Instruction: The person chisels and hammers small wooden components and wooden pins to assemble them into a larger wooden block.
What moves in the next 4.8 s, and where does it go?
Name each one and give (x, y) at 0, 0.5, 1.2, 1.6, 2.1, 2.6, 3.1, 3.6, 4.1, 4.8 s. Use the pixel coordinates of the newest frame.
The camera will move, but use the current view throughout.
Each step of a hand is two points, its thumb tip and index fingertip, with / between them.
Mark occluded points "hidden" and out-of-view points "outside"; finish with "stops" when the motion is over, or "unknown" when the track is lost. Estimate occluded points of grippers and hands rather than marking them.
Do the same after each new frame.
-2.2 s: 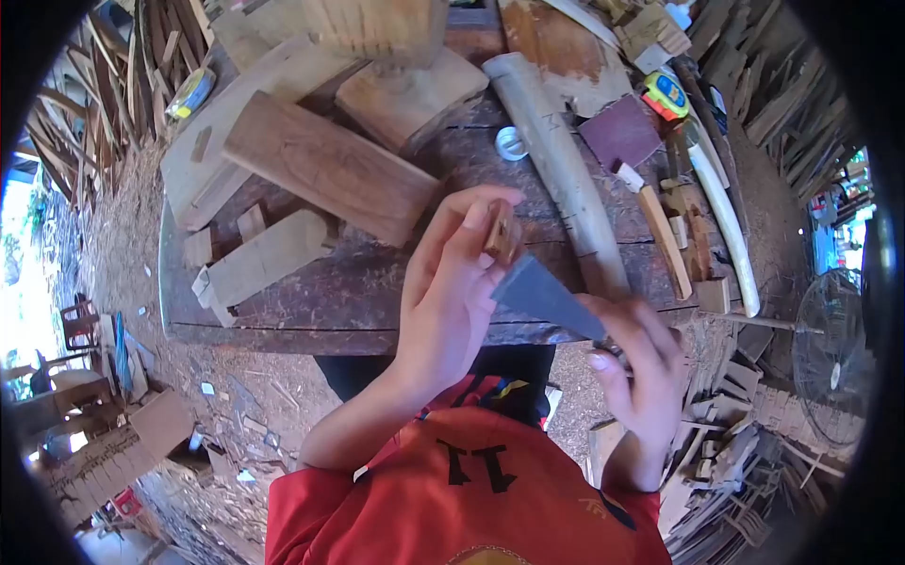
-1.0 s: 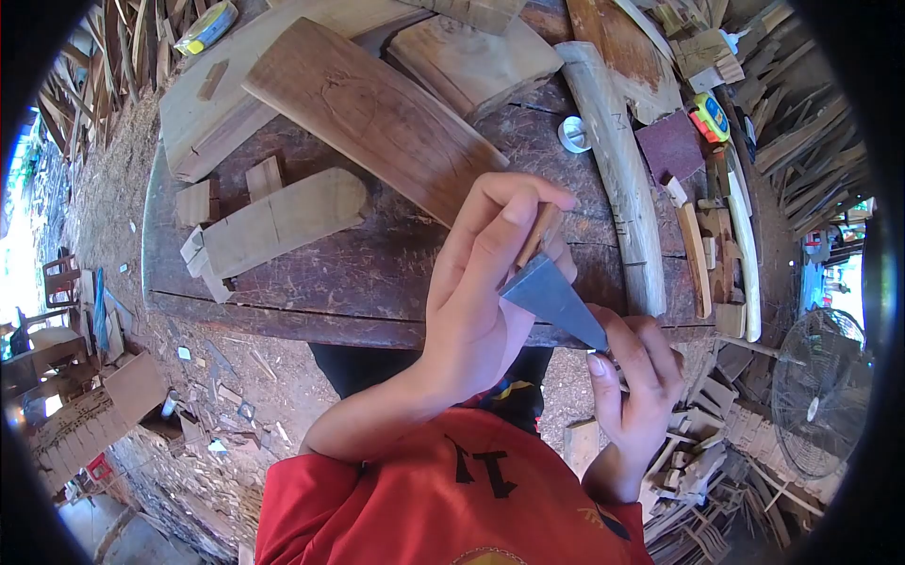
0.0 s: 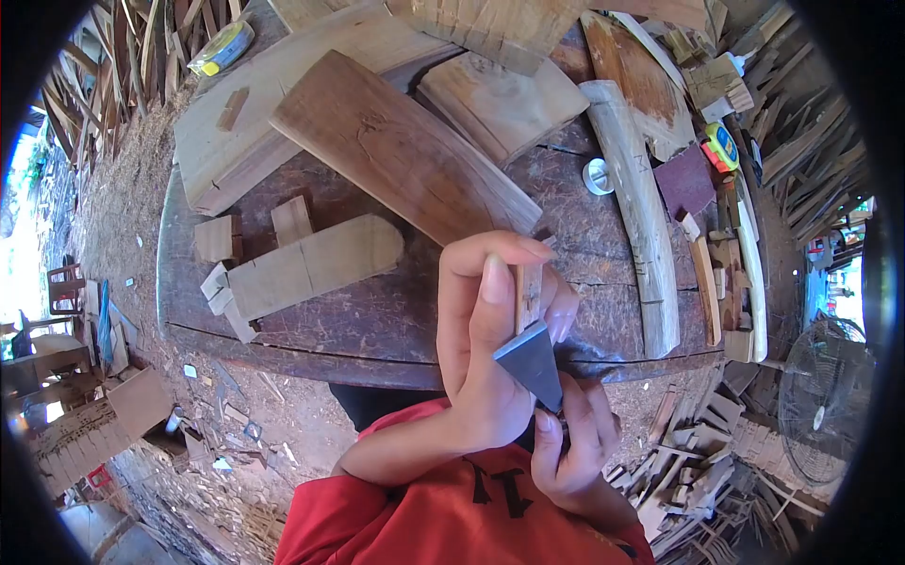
wide chisel with wooden handle: (544, 387) (541, 389) (567, 389) (646, 406) (639, 402) (629, 359) (631, 310) (630, 308) (650, 342) (715, 371)
small notched wooden piece: (529, 295) (534, 297) (543, 281) (591, 318) (583, 393) (538, 340) (532, 337) stops
left hand: (474, 276)/(526, 254) (485, 266)/(530, 247) (480, 258)/(538, 222) (557, 270)/(606, 286) (587, 385)/(574, 351) (531, 356)/(537, 329) (514, 348)/(527, 327) (512, 342)/(523, 319) (515, 347)/(521, 322) (512, 349)/(514, 330)
right hand: (531, 409)/(547, 369) (524, 408)/(541, 370) (545, 419)/(558, 380) (583, 407)/(633, 350) (556, 408)/(596, 373) (611, 383)/(659, 315) (635, 321)/(615, 274) (674, 382)/(635, 355) (640, 417)/(637, 417) unknown

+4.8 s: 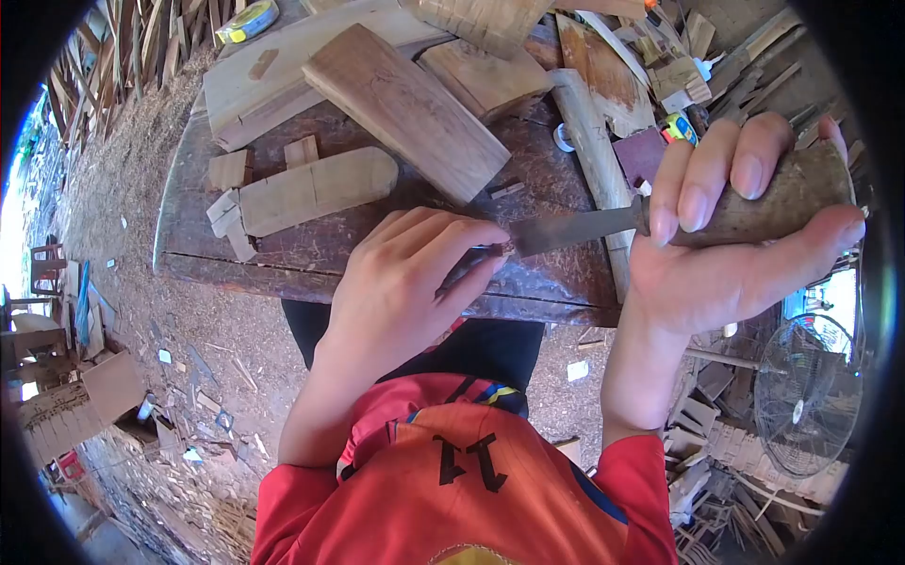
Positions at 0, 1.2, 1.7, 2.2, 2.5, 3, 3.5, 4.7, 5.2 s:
wide chisel with wooden handle: (653, 216) (635, 212) (636, 214) (633, 216) (633, 219) (646, 223) (672, 213) (706, 209) (689, 190)
small notched wooden piece: (501, 249) hidden (501, 249) (502, 249) (503, 250) (510, 256) (521, 250) (522, 242) (526, 240)
right hand: (864, 268)/(827, 117) (866, 254)/(756, 173) (864, 271)/(757, 185) (863, 286)/(759, 189) (868, 296)/(761, 198) unknown

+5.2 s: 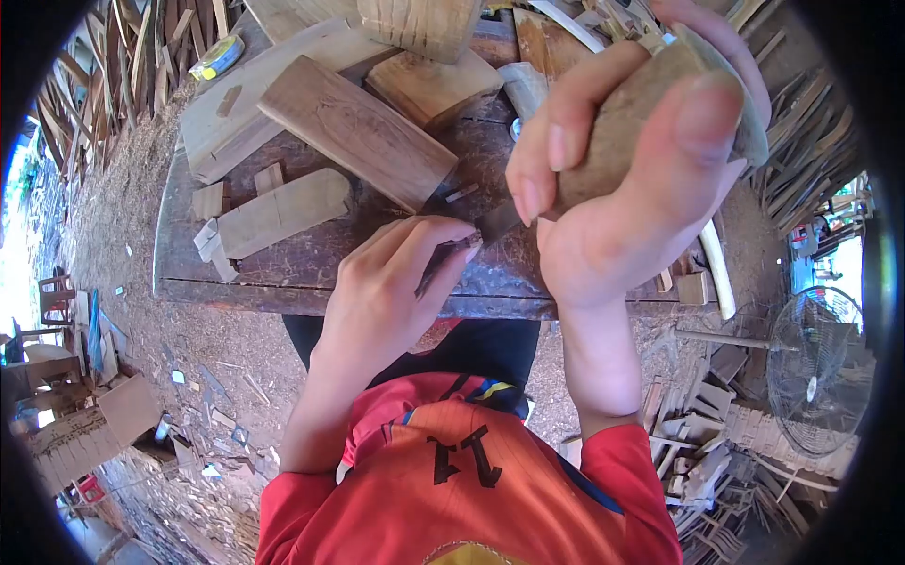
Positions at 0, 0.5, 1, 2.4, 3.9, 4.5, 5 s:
wide chisel with wooden handle: (587, 167) (553, 165) (545, 170) (585, 250) (605, 211) (619, 216) (650, 224)
small notched wooden piece: (471, 240) (465, 243) (464, 243) (482, 227) (482, 235) (485, 235) (499, 233)
left hand: (464, 253)/(458, 235) (459, 256)/(452, 238) (459, 258)/(455, 236) (466, 250)/(462, 210) (468, 257)/(470, 238) (470, 258)/(475, 235) (486, 257)/(489, 237)
right hand: (794, 152)/(672, 29) (779, 112)/(653, 5) (738, 93)/outside (524, 241)/(551, 182) (854, 373)/(784, 30) (852, 400)/(802, 54) unknown

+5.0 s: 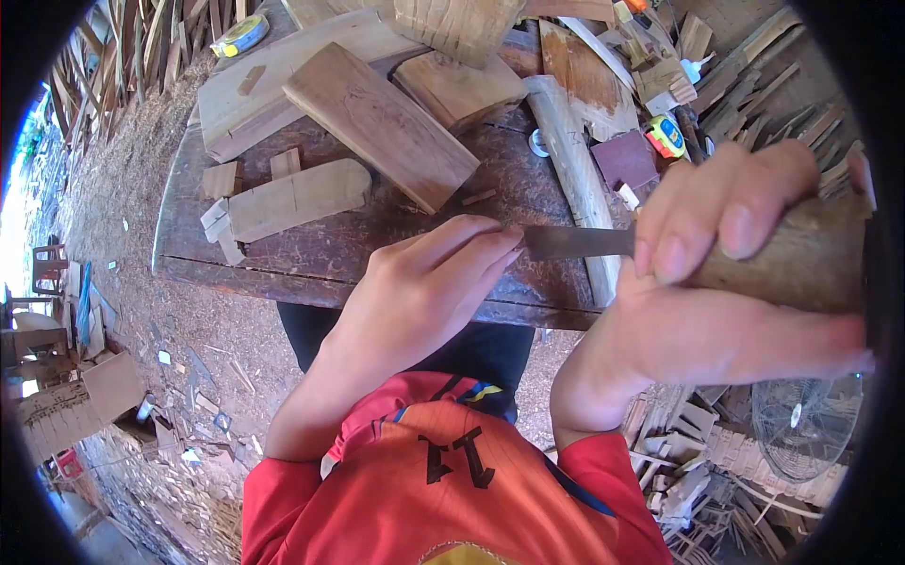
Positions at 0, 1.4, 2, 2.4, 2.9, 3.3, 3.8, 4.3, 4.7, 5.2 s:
wide chisel with wooden handle: (672, 246) (656, 216) (656, 218) (655, 218) (652, 216) (652, 218) (660, 224) (678, 228) (668, 228) (664, 231)
right hand: (854, 405)/(843, 133) (850, 328)/(777, 97) (849, 341)/(792, 96) (850, 351)/(789, 92) (851, 351)/(786, 89) (847, 362)/(796, 88) (844, 384)/(808, 101) (849, 372)/(806, 111) (843, 376)/(802, 116) (843, 384)/(815, 121)

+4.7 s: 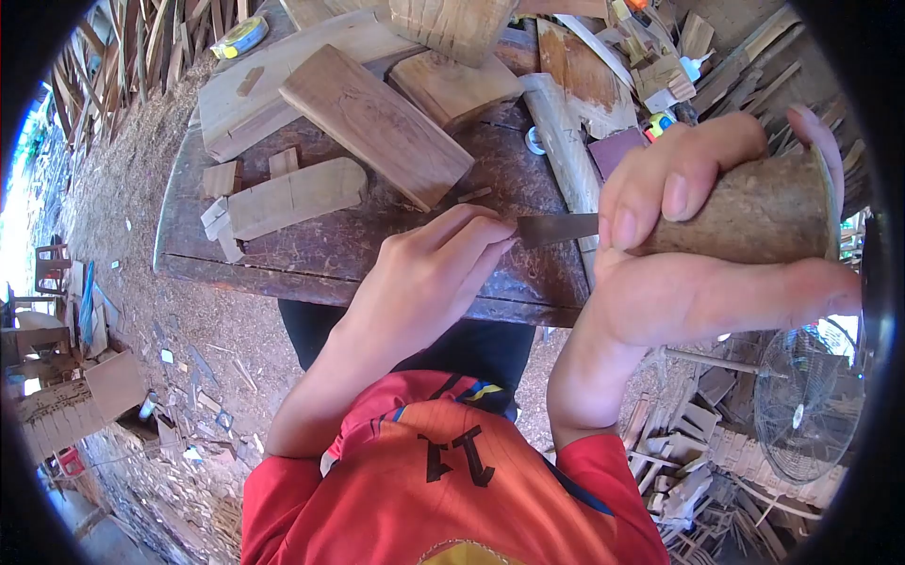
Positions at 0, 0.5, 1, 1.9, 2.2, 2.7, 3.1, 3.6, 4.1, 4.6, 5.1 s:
wide chisel with wooden handle: (658, 220) (653, 223) (656, 218) (654, 211) (641, 209) (641, 205) (648, 201) (648, 208) (636, 198) (636, 191) (676, 253)
right hand: (843, 374)/(793, 102) (844, 381)/(807, 107) (841, 381)/(776, 123) (866, 346)/(777, 106) (847, 356)/(765, 94) (846, 336)/(757, 76) (836, 334)/(757, 82) (845, 307)/(758, 92) (830, 313)/(741, 86) (831, 288)/(731, 72) (818, 391)/(834, 222)

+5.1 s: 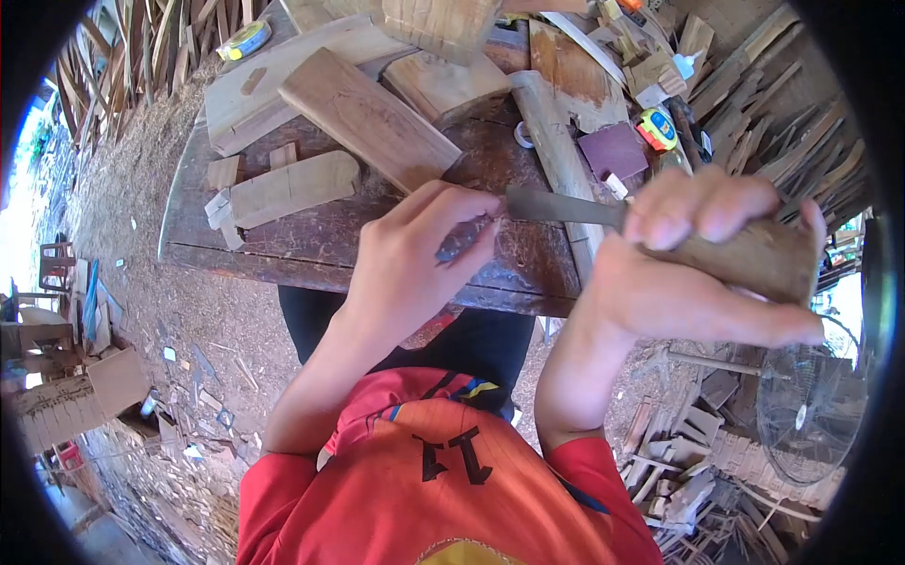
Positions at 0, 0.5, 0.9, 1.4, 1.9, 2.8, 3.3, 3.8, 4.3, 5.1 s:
wide chisel with wooden handle: (651, 226) (635, 243) (607, 236) (623, 226) (669, 222) (631, 196) (633, 199) (644, 196) (636, 196) (636, 199)
small notched wooden piece: (492, 218) (524, 192) (521, 199) (492, 214) (503, 230) (504, 224) stops
left hand: (483, 229)/(483, 207) (493, 232)/(485, 215) (498, 239)/(498, 230) (485, 239)/(491, 197) (491, 242)/(492, 219) (499, 241)/(497, 219) stops
right hand: (814, 366)/(813, 181) (588, 176)/(593, 146) (538, 203)/(554, 175) (597, 198)/(585, 163) (852, 321)/(799, 119) (824, 339)/(723, 65) (828, 333)/(723, 67) (826, 338)/(749, 80) (821, 330)/(732, 73) (811, 362)/(750, 85)

